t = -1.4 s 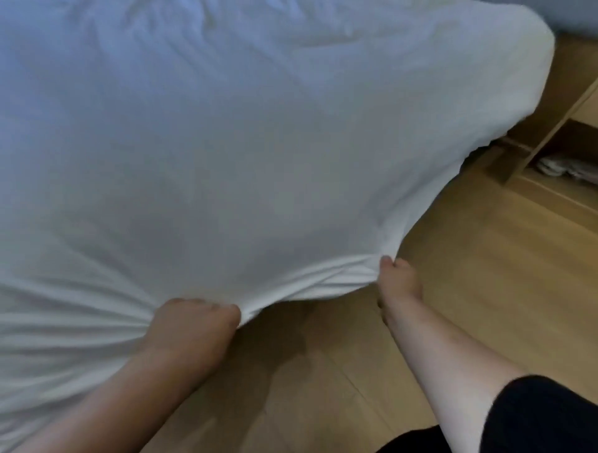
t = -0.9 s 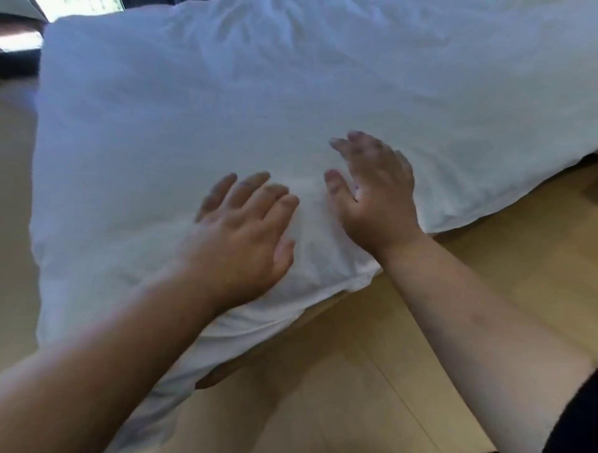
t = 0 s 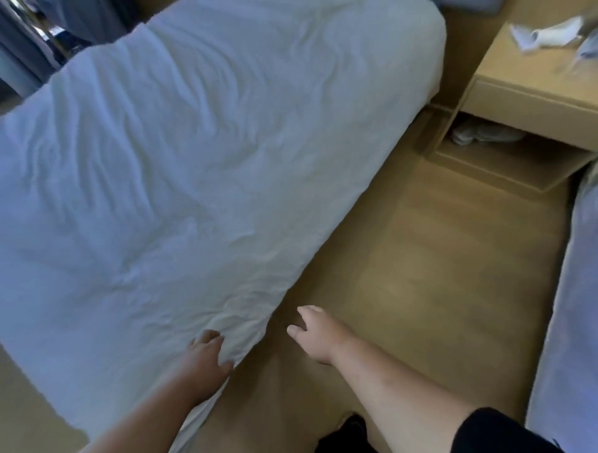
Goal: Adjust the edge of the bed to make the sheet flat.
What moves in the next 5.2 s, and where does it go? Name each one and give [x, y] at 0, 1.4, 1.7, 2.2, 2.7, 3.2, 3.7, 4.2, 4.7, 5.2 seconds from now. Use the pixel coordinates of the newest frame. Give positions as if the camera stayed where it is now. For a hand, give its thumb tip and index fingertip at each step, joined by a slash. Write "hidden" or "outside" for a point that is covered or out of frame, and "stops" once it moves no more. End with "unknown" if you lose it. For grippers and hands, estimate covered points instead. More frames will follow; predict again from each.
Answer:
white bed sheet: [196, 168] [196, 168] [304, 179] [318, 199] [319, 214] [321, 205] [307, 145] [307, 145] [290, 69] [333, 22]
left hand: [235, 354]/[222, 329] [348, 197]/[340, 205] [335, 205]/[339, 212] [354, 213]/[345, 211] [357, 237]/[353, 231] [361, 251]/[367, 248] [380, 211]/[374, 216] [323, 141]/[301, 140] [294, 101]/[273, 103] [362, 22]/[346, 19]
right hand: [290, 322]/[299, 302] [387, 159]/[388, 162] [373, 178]/[374, 185] [371, 182]/[363, 183] [383, 170]/[367, 186] [393, 192]/[401, 203] [404, 175]/[415, 181] [352, 126]/[340, 124] [306, 86]/[295, 81] [373, 16]/[373, 14]

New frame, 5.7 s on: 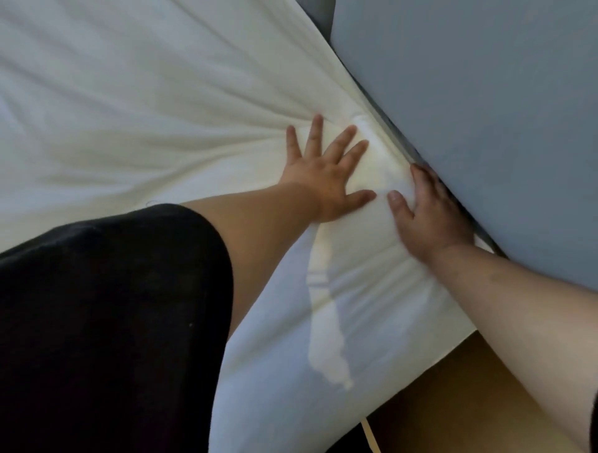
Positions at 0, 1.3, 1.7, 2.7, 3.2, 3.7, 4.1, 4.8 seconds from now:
white bed sheet: [187, 140] [90, 208] stops

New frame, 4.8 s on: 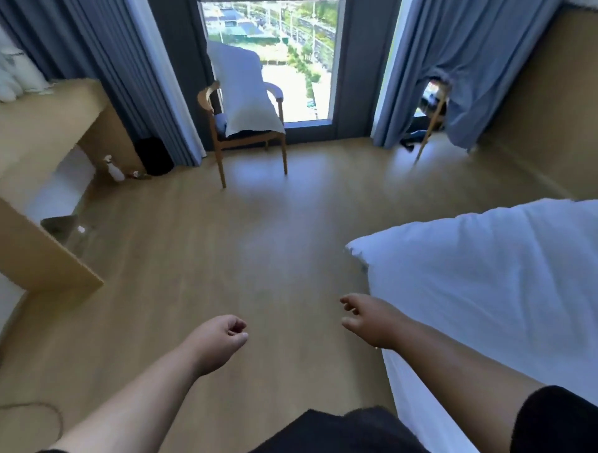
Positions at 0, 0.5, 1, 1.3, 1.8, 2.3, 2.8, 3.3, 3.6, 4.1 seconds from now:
white bed sheet: [505, 290] [505, 290] [505, 290] [505, 290] [505, 290] [505, 290] [505, 290] [505, 290] outside outside
left hand: [246, 333]/[245, 328] [308, 204]/[305, 205] [336, 143]/[334, 144] [369, 119]/[368, 121] [451, 121]/[452, 124] [519, 119]/[520, 124] outside outside outside outside
right hand: [343, 319]/[340, 298] [371, 208]/[369, 204] [383, 147]/[385, 147] [406, 136]/[411, 138] [486, 143]/[492, 148] [554, 139]/[560, 145] outside outside outside outside

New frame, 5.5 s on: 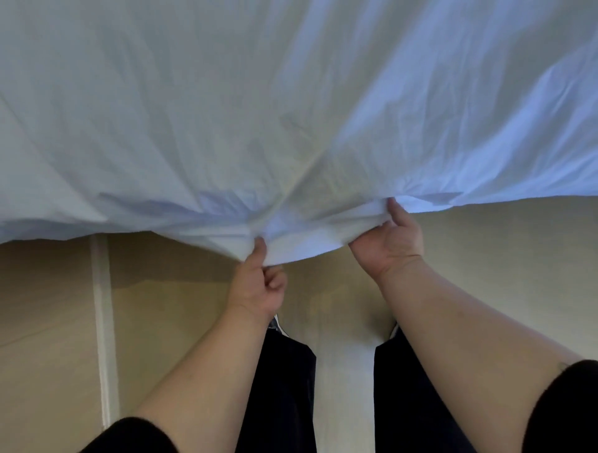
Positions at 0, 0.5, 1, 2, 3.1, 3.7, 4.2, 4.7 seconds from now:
white bed sheet: [308, 112] [307, 46] outside outside outside outside outside outside
left hand: [268, 237]/[269, 238] [272, 274]/[267, 287] [323, 70]/[290, 29] outside outside outside outside outside
right hand: [378, 199]/[363, 188] [380, 273]/[379, 283] [346, 30]/outside outside outside outside outside outside

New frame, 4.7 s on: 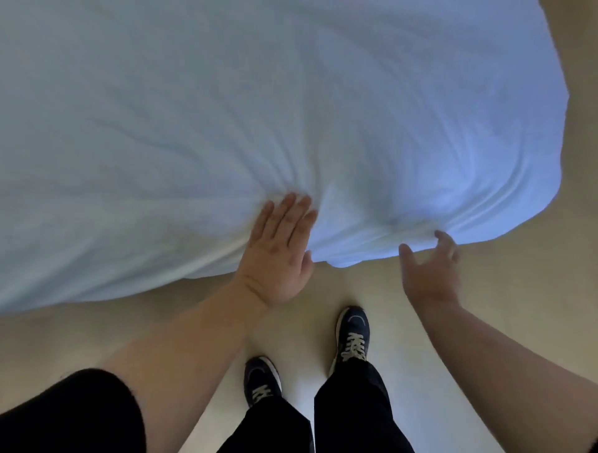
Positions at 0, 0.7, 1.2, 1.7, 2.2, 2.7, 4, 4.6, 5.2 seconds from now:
white bed sheet: [271, 131] [295, 216] [224, 148] [224, 148] [149, 218] [55, 233] [167, 52] outside outside
left hand: [305, 249]/[305, 210] [265, 274]/[267, 271] [226, 334]/[230, 348] [84, 339]/[91, 335] [148, 285]/[158, 284] outside/[18, 359] [238, 155]/[194, 101] outside outside
right hand: [403, 246]/[436, 233] [359, 292]/[360, 281] [373, 316]/[381, 299] [221, 312]/[217, 316] [212, 267]/[215, 255] [234, 339]/[232, 352] [367, 143]/[407, 116] [83, 116]/[116, 79] outside

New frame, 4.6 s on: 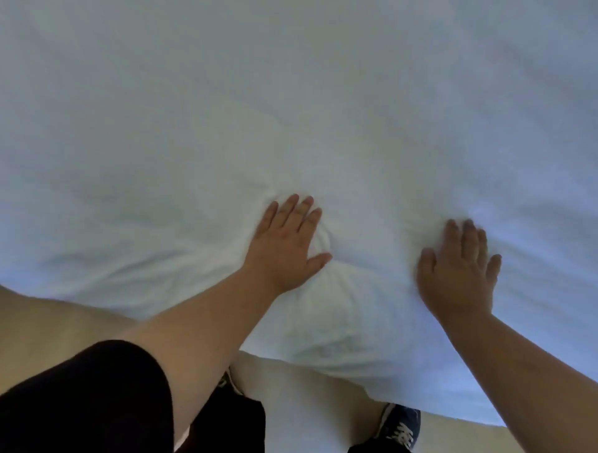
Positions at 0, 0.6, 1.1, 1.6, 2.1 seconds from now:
white bed sheet: [299, 159] outside outside outside outside
left hand: [325, 253]/[312, 215] outside outside outside outside
right hand: [432, 254]/[453, 226] outside/[14, 237] outside/[7, 87] outside outside

